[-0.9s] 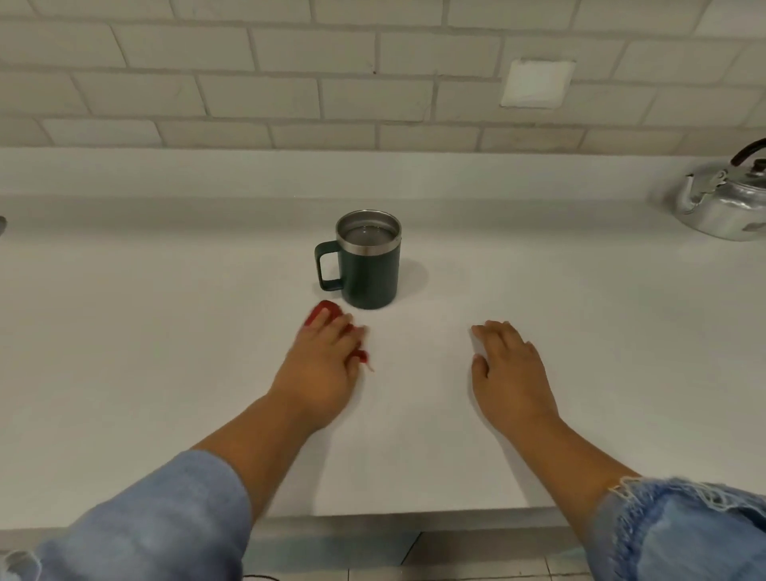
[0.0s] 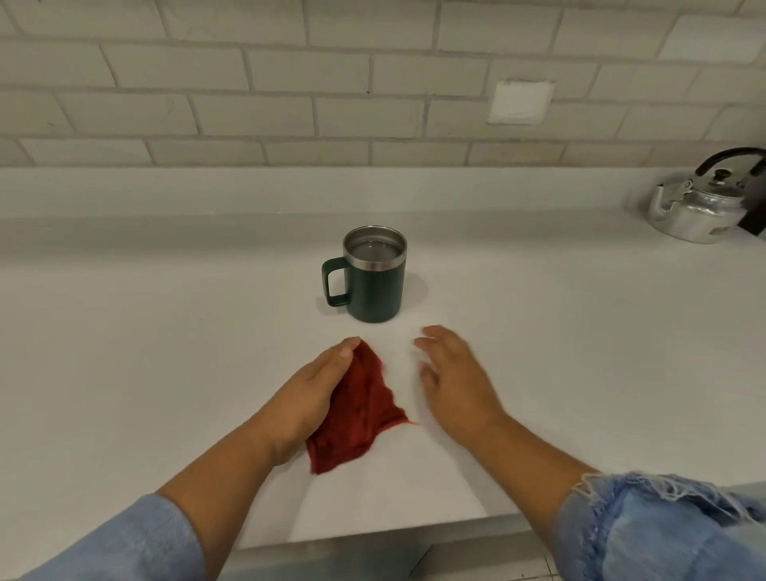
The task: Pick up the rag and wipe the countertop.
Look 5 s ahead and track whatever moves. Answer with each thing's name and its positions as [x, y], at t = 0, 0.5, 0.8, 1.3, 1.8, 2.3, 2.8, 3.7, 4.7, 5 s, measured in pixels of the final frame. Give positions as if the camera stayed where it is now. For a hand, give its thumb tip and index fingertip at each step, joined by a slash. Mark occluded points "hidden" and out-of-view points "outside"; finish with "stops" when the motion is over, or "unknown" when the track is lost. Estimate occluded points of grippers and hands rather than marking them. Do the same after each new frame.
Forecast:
red rag: [353, 407] [501, 353] [559, 354] [592, 327] [604, 279] [506, 251] [573, 240] [602, 283] [421, 332] [423, 353]
left hand: [349, 345]/[362, 338] [290, 329]/[311, 324] [303, 324]/[322, 322] [426, 330]/[446, 326] [470, 317]/[452, 289] [468, 312]/[452, 284] [468, 312]/[454, 284] [461, 316]/[453, 291] [330, 282]/[325, 275] [328, 278]/[323, 273]
right hand: [425, 364]/[417, 339] [490, 355]/[490, 329] [540, 353]/[559, 330] [583, 331]/[577, 307] [582, 281]/[593, 262] [500, 254]/[493, 238] [561, 245]/[565, 228] [600, 284]/[596, 265] [412, 331]/[401, 302] [418, 354]/[401, 326]

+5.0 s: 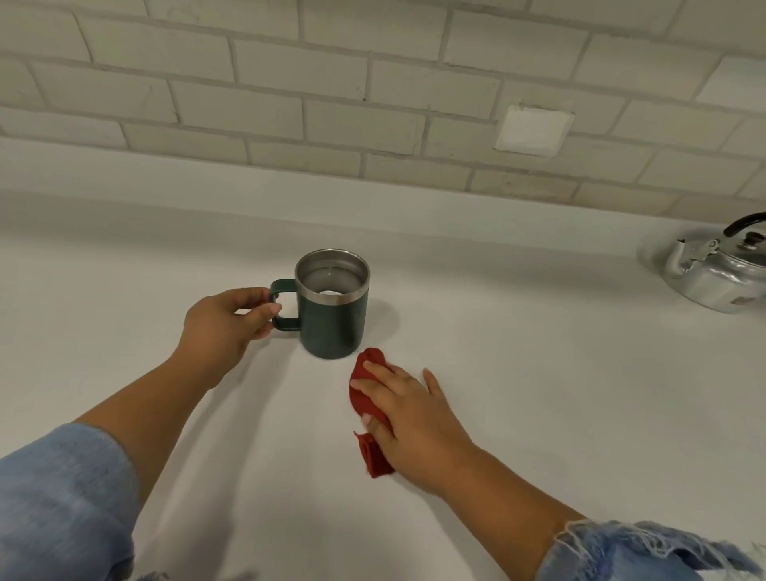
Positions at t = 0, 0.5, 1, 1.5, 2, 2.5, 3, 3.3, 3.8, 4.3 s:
red rag: [371, 407] [313, 412] [247, 423] [205, 380] [162, 376] [209, 434] [216, 444] [213, 440] [154, 395] [175, 268]
left hand: [276, 304]/[274, 296] [231, 314]/[237, 307] [183, 353]/[199, 328] [184, 364]/[208, 340] [113, 385]/[126, 353] [173, 408]/[151, 382] [180, 439]/[147, 437] [192, 405]/[174, 384] [129, 359]/[168, 334] [147, 256]/[163, 231]
right hand: [363, 408]/[353, 370] [308, 405]/[293, 375] [237, 370]/[201, 354] [244, 334]/[223, 287] [230, 358]/[207, 349] [241, 410]/[252, 361] [242, 429]/[252, 380] [239, 422]/[243, 381] [218, 361]/[223, 340] [214, 344]/[212, 318]

